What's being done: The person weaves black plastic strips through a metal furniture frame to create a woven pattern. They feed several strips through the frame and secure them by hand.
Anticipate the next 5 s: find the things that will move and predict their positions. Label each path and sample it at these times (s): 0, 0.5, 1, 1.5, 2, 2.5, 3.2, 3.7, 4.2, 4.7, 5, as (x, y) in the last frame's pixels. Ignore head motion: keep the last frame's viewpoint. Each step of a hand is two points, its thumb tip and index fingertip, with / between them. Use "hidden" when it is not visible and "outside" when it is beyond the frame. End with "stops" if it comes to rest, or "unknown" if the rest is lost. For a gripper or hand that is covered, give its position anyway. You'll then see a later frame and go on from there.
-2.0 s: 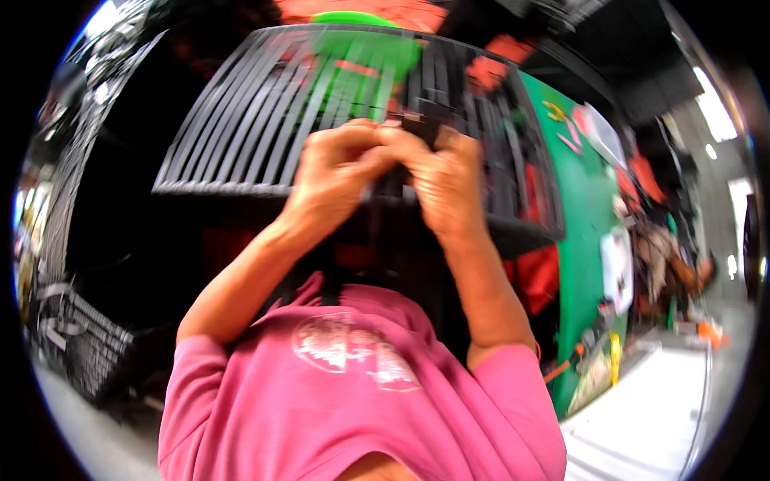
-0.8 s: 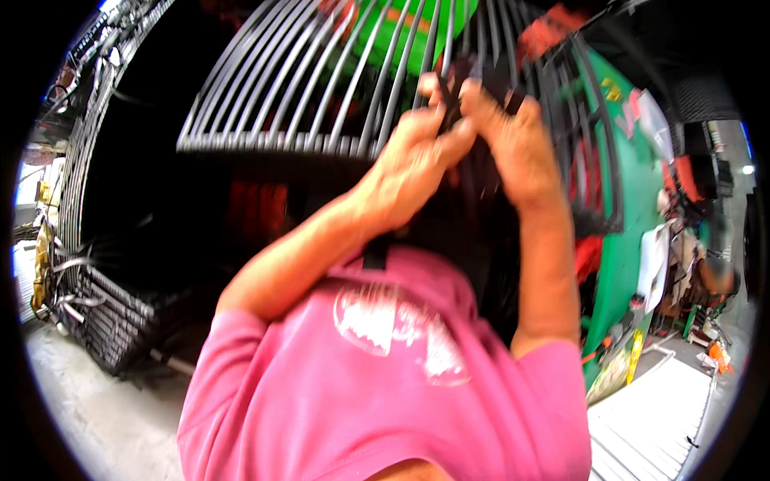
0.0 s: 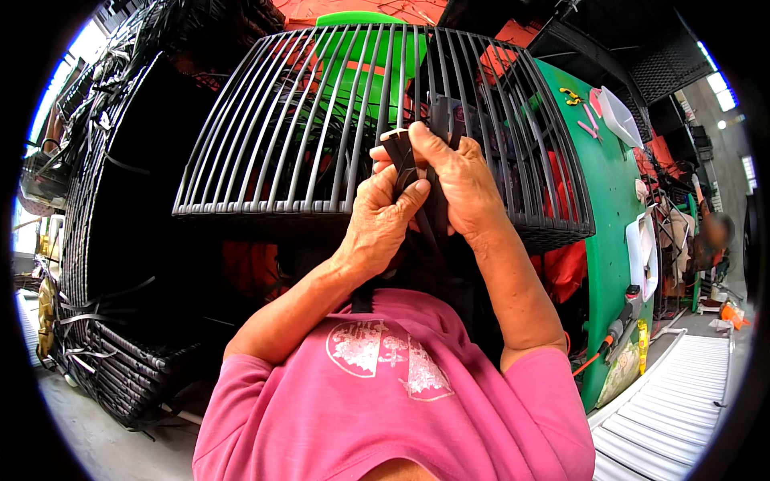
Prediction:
bundle of black plastic strips: (416, 171) (424, 190) (422, 198) (413, 177) (372, 181) (423, 174) (423, 175) (418, 184) (415, 177) (414, 170) (413, 168)
left hand: (426, 181)/(433, 184) (418, 174)/(431, 207) (408, 176)/(427, 204) (430, 181)/(443, 194) (362, 138)/(393, 155) (424, 165)/(437, 180) (446, 186)/(444, 189) (441, 190)/(443, 187) (427, 184)/(425, 185) (421, 179)/(415, 188) (419, 177)/(417, 184)
right hand: (419, 125)/(395, 139) (418, 142)/(410, 137) (421, 160)/(419, 156) (416, 152)/(425, 161) (665, 99)/(665, 118) (430, 136)/(431, 162) (440, 153)/(407, 137) (469, 135)/(386, 157) (450, 119)/(429, 121) (449, 133)/(442, 133) (461, 142)/(454, 141)

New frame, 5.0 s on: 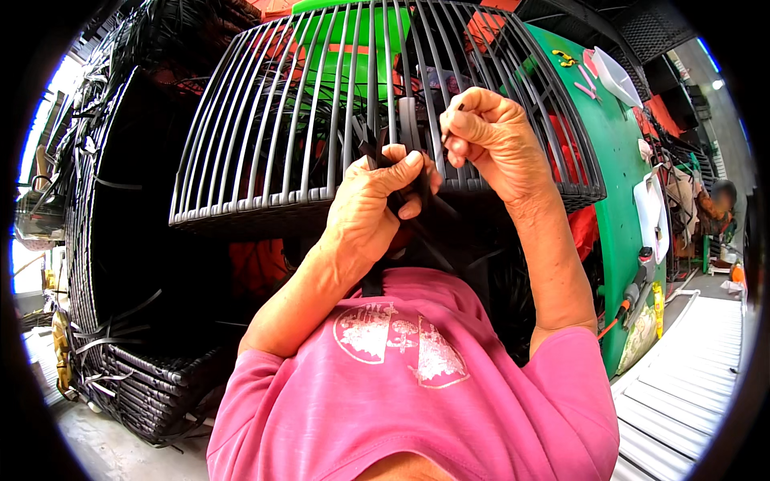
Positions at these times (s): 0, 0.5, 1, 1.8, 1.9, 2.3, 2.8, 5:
bundle of black plastic strips: (409, 144) (420, 156) (420, 153) (420, 158) (421, 158) (414, 155) (430, 175) (450, 141)
left hand: (417, 153)/(416, 160) (434, 164)/(431, 163) (430, 160)/(439, 165) (423, 156)/(441, 163) (429, 159)/(444, 164) (432, 167)/(442, 170) (431, 164)/(434, 170) (493, 127)/(518, 146)
right hand: (458, 111)/(450, 111) (433, 117)/(446, 129) (438, 117)/(440, 122) (434, 121)/(432, 94) (432, 121)/(435, 97) (419, 134)/(414, 114) (436, 129)/(439, 137) unknown

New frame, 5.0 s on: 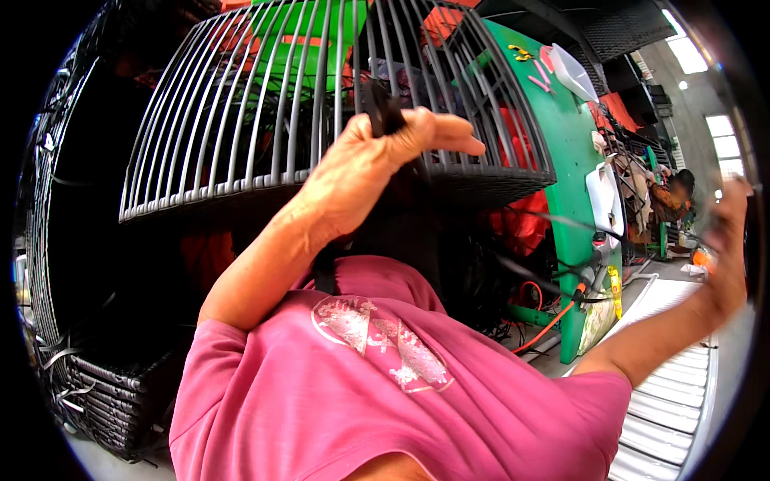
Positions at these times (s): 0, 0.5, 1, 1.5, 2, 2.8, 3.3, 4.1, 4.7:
bundle of black plastic strips: (391, 123) (402, 145) (388, 153) (475, 233) (505, 228) (502, 218) (577, 210) (575, 180) (573, 174)
left hand: (432, 107)/(461, 129) (436, 144)/(451, 155) (438, 155)/(434, 189) (467, 101)/(448, 178) (505, 125)/(486, 193) (543, 182)/(516, 234) (521, 135)/(539, 135) (528, 122)/(538, 131) (526, 117)/(537, 125)

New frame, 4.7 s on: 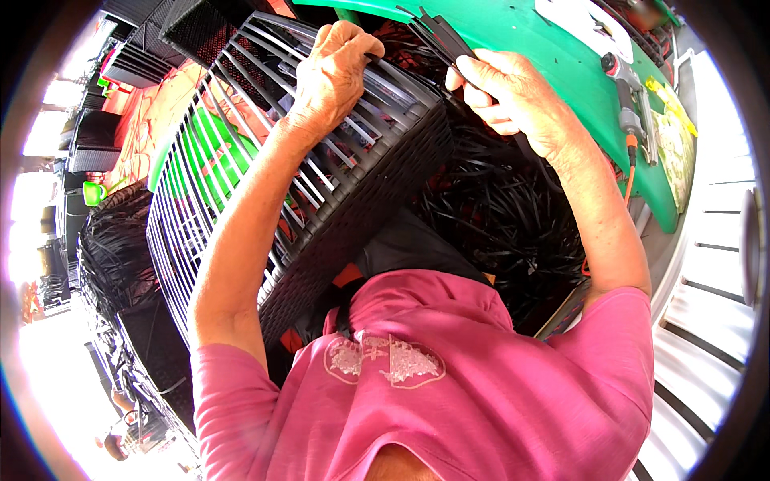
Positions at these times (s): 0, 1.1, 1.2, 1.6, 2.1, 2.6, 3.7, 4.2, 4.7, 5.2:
bundle of black plastic strips: (457, 54) (387, 53) (383, 54) (375, 66) (366, 77) (358, 37) (336, 113) (362, 106) (360, 108) (367, 114)
left hand: (360, 53)/(376, 47) (380, 89)/(348, 88) (379, 87)/(347, 86) (383, 89)/(359, 64) (374, 87)/(377, 100) (340, 60)/(351, 70) (328, 121)/(326, 141) (356, 131)/(350, 131) (361, 122)/(346, 128) (371, 126)/(358, 110)
right hand: (461, 63)/(456, 88) (396, 57)/(417, 74) (395, 57)/(416, 74) (404, 79)/(421, 78) (384, 80)/(376, 74) (359, 81)/(318, 58) (357, 115)/(351, 98) (361, 91)/(371, 87) (367, 112)/(382, 100) (388, 112)/(390, 110)

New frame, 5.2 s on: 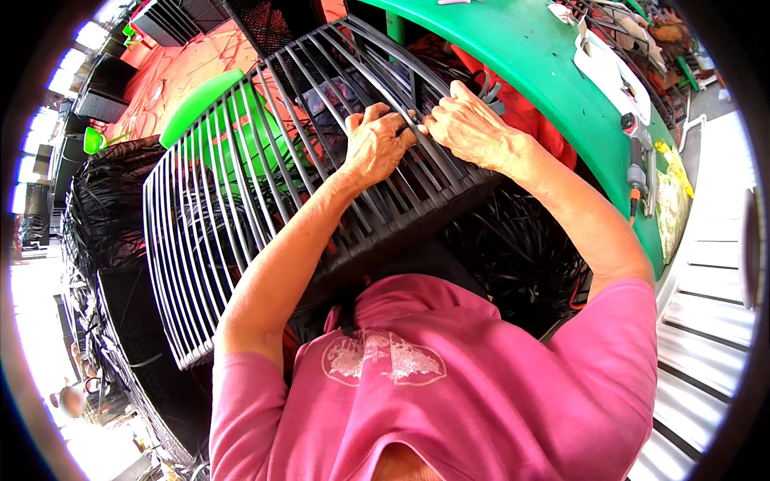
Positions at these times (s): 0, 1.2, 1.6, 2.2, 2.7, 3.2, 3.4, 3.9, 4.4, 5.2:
bundle of black plastic strips: (419, 123) (422, 120) (342, 63) (381, 103) (358, 120) (364, 119) (357, 120) (358, 105) (359, 76) (308, 125)
left hand: (421, 135)/(409, 117) (415, 128)/(412, 127) (347, 69)/(345, 68) (383, 111)/(378, 107) (361, 125)/(364, 118) (357, 132)/(361, 127) (355, 135)/(347, 132) (337, 122)/(337, 118) (323, 92)/(322, 99) (270, 148)/(266, 147)
right hand: (440, 126)/(441, 124) (436, 125)/(438, 112) (359, 63)/(355, 54) (391, 107)/(387, 97) (375, 119)/(371, 118) (376, 120)/(365, 110) (369, 119)/(359, 111) (375, 115)/(343, 93) (359, 119)/(339, 90) (325, 131)/(303, 99)

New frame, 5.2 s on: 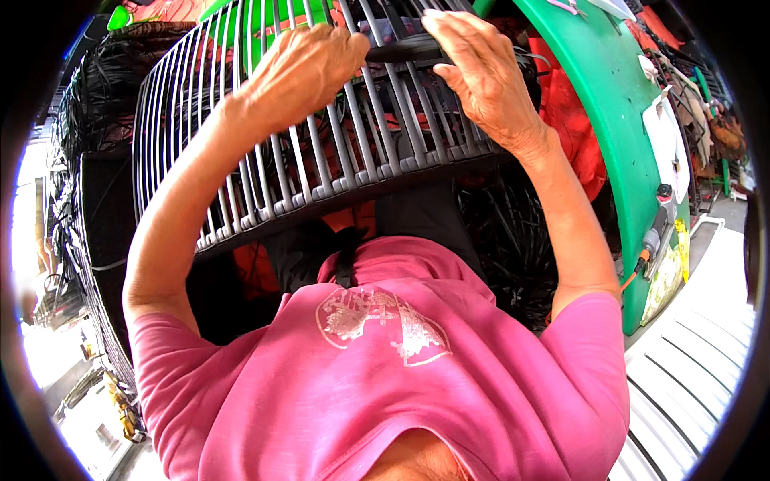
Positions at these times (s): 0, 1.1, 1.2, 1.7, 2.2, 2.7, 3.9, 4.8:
bundle of black plastic strips: (403, 51) (380, 87) (378, 86) (377, 87) (374, 81) (375, 71) (394, 47) (392, 94)
left hand: (346, 57)/(344, 53) (373, 92)/(363, 85) (372, 91)/(363, 84) (371, 92)/(362, 82) (335, 67)/(349, 63) (357, 91)/(360, 86) (393, 93)/(378, 67) (389, 87)/(375, 73)
right hand: (431, 66)/(425, 22) (387, 92)/(395, 79) (389, 87)/(402, 82) (390, 85)/(405, 84) (391, 84)/(404, 74) (396, 74)/(411, 70) (411, 58)/(414, 58) (411, 91)/(416, 92)

